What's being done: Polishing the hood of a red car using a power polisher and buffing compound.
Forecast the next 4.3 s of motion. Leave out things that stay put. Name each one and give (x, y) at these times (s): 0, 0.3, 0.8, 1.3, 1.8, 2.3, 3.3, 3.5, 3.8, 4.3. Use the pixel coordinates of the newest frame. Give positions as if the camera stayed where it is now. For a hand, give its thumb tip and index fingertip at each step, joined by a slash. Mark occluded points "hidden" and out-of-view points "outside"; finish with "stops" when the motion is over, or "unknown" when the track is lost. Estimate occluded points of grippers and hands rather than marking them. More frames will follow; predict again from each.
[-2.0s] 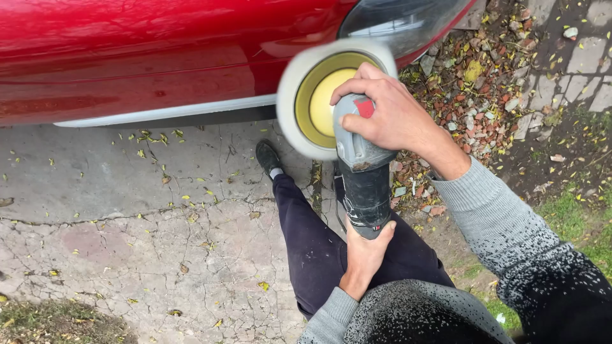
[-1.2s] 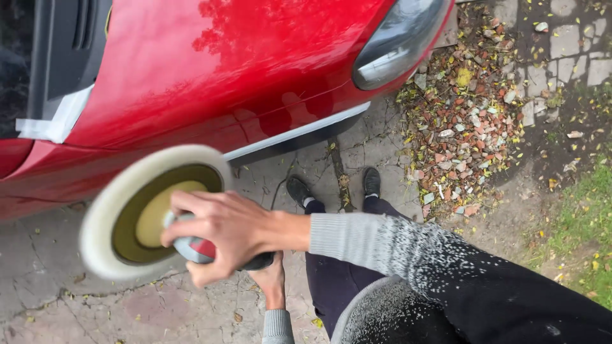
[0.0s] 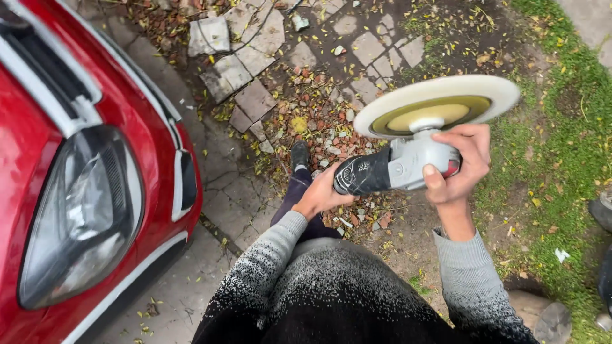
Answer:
power polisher with wool pad: (419, 155) (467, 36) outside outside outside outside (326, 6) (311, 57) (274, 18) (266, 46)
left hand: (357, 199)/(349, 165) (375, 132)/(363, 97) outside (301, 65)/(296, 67) (262, 81)/(266, 84) (328, 242)/(326, 229) (375, 92)/(353, 87) (361, 59)/(335, 66) outside/(299, 19) (268, 27)/(265, 43)
right hand: (429, 169)/(439, 140) (507, 37)/outside outside outside outside outside outside/(341, 27) outside/(304, 6) outside outside

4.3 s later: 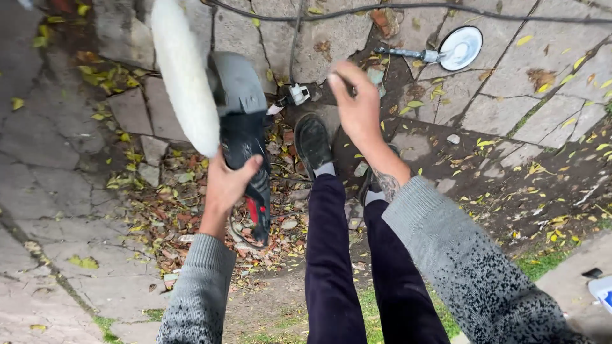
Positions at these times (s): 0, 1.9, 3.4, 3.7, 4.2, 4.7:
power polisher with wool pad: (234, 119) (51, 97) stops
paintbrush with dark handle: (411, 54) (431, 45) outside outside outside outside
round tub of white buffing compound: (460, 48) hidden outside outside outside outside
left hand: (258, 158)/(236, 138) (386, 63)/(387, 50) outside outside outside outside
right hand: (331, 79)/(332, 66) (406, 63)/(413, 64) outside outside outside outside

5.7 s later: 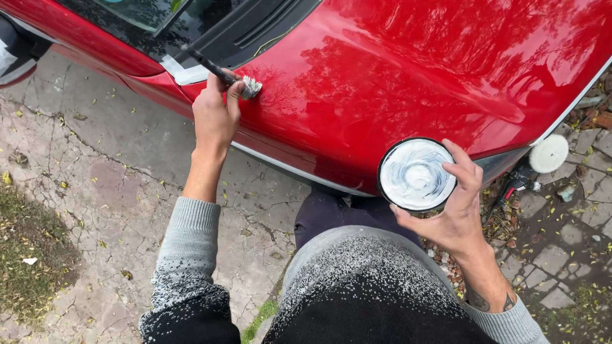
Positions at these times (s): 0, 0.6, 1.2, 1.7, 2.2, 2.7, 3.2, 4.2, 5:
paintbrush with dark handle: (224, 74) (249, 38) (332, 90) (409, 220) (356, 177) (258, 119) (358, 76) (441, 102) (482, 126)
round tub of white buffing compound: (417, 175) (444, 169) (464, 182) (456, 189) (434, 179) (457, 161) (549, 173) (586, 195) (609, 247)
left hand: (235, 79)/(231, 75) (257, 41)/(256, 35) (335, 99)/(340, 92) (442, 206)/(436, 194) (375, 188)/(372, 176) (269, 124)/(266, 116) (366, 83)/(369, 74) (446, 106)/(450, 100) (467, 120)/(477, 114)
right hand: (396, 207)/(448, 160) (414, 200)/(479, 158) (433, 215)/(501, 175) (428, 219)/(494, 185) (408, 217)/(480, 169) (424, 192)/(501, 143) (490, 193)/outside (523, 208)/outside (537, 245)/outside

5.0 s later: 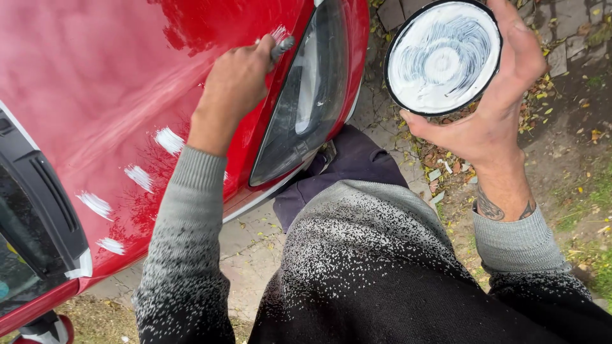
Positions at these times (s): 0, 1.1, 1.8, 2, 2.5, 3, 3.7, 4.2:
paintbrush with dark handle: (280, 48) (243, 176) (224, 157) (194, 129) (305, 25) (212, 66) (195, 203) (271, 182)
round tub of white buffing compound: (444, 59) (295, 122) (301, 134) (345, 125) (440, 112) (432, 111) (443, 117) (430, 129)
left hand: (264, 63)/(263, 50) (296, 161)/(261, 144) (274, 182)/(262, 160) (221, 141)/(217, 126) (303, 40)/(299, 13) (238, 88)/(232, 79) (218, 185)/(213, 186) (264, 177)/(269, 174)
right hand: (409, 111)/(512, 30) (301, 170)/(301, 74) (311, 179)/(333, 98) (342, 166)/(377, 82) (402, 147)/(514, 91) (397, 143)/(501, 87) (413, 152)/(503, 99) (412, 162)/(493, 109)

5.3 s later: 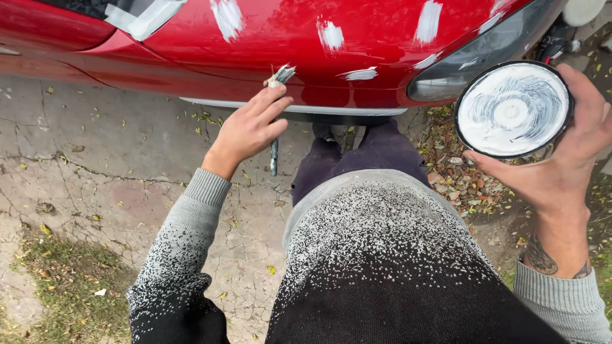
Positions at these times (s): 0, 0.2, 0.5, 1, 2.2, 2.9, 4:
paintbrush with dark handle: (276, 115) (230, 114) (177, 91) (114, 53) (455, 140) (584, 122) outside
round tub of white buffing compound: (513, 110) (507, 93) (482, 100) (487, 114) (532, 230) (608, 238) hidden
left hand: (277, 126)/(272, 124) (223, 121)/(223, 120) (158, 82)/(158, 84) (82, 42)/(85, 45) (499, 186)/(558, 192) outside outside
right hand: (467, 151)/(564, 72) (435, 147)/(515, 69) (391, 155)/(432, 69) (387, 164)/(436, 80) (570, 263)/outside outside unknown

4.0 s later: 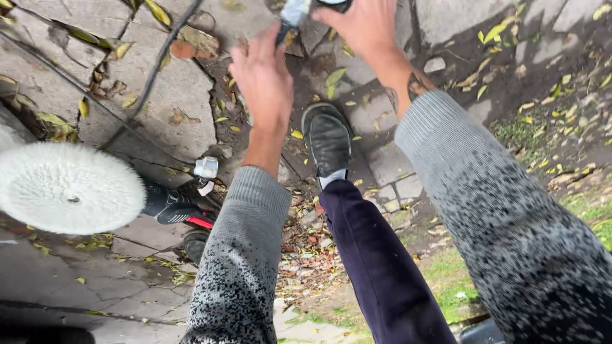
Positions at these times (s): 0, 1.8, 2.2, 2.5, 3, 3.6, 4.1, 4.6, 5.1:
power polisher with wool pad: (110, 194) hidden outside outside outside outside outside outside outside
paintbrush with dark handle: (291, 17) outside stops

